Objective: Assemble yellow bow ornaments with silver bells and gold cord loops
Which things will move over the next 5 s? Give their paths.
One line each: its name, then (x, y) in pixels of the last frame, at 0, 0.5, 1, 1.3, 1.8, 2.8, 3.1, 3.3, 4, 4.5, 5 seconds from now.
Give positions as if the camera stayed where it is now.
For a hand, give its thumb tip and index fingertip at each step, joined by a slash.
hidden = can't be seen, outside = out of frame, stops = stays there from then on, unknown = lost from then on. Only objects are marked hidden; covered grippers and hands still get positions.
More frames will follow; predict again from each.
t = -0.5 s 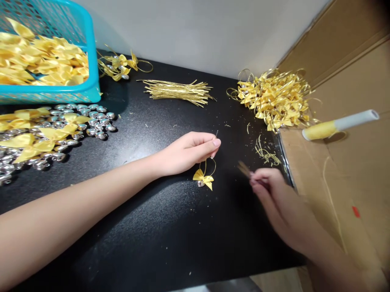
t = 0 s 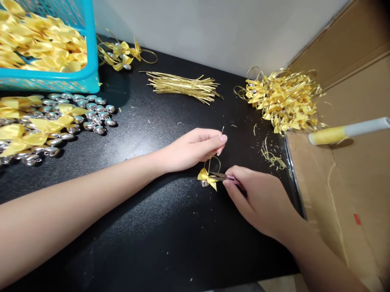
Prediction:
yellow bow ornament with silver bell and gold loop: (208, 178) (208, 178) (208, 177) (208, 177) (207, 176) (206, 176) (206, 176) (203, 181) (204, 188) (193, 198) (196, 193)
pink thread snips: (229, 178) (228, 178) (228, 177) (229, 177) (228, 177) (245, 152) (252, 158) stops
thin gold cord piece: (218, 143) (217, 143) (218, 144) (218, 144) (218, 144) (172, 121) stops
left hand: (236, 138)/(217, 155) (237, 139)/(217, 156) (237, 141)/(217, 157) (237, 141)/(217, 157) (237, 141)/(217, 157) (172, 95)/(169, 96) (157, 140)/(152, 144) (179, 173)/(170, 177) (214, 209)/(211, 180) (204, 211)/(214, 173) (196, 201)/(206, 170)
right hand: (227, 181)/(230, 189) (225, 178)/(229, 187) (225, 177)/(227, 185) (225, 176)/(227, 185) (224, 176)/(226, 185) (247, 155)/(239, 145) (220, 166)/(225, 173) (209, 165)/(208, 172) (207, 178)/(209, 179) (202, 195)/(196, 194) (207, 185)/(205, 195)

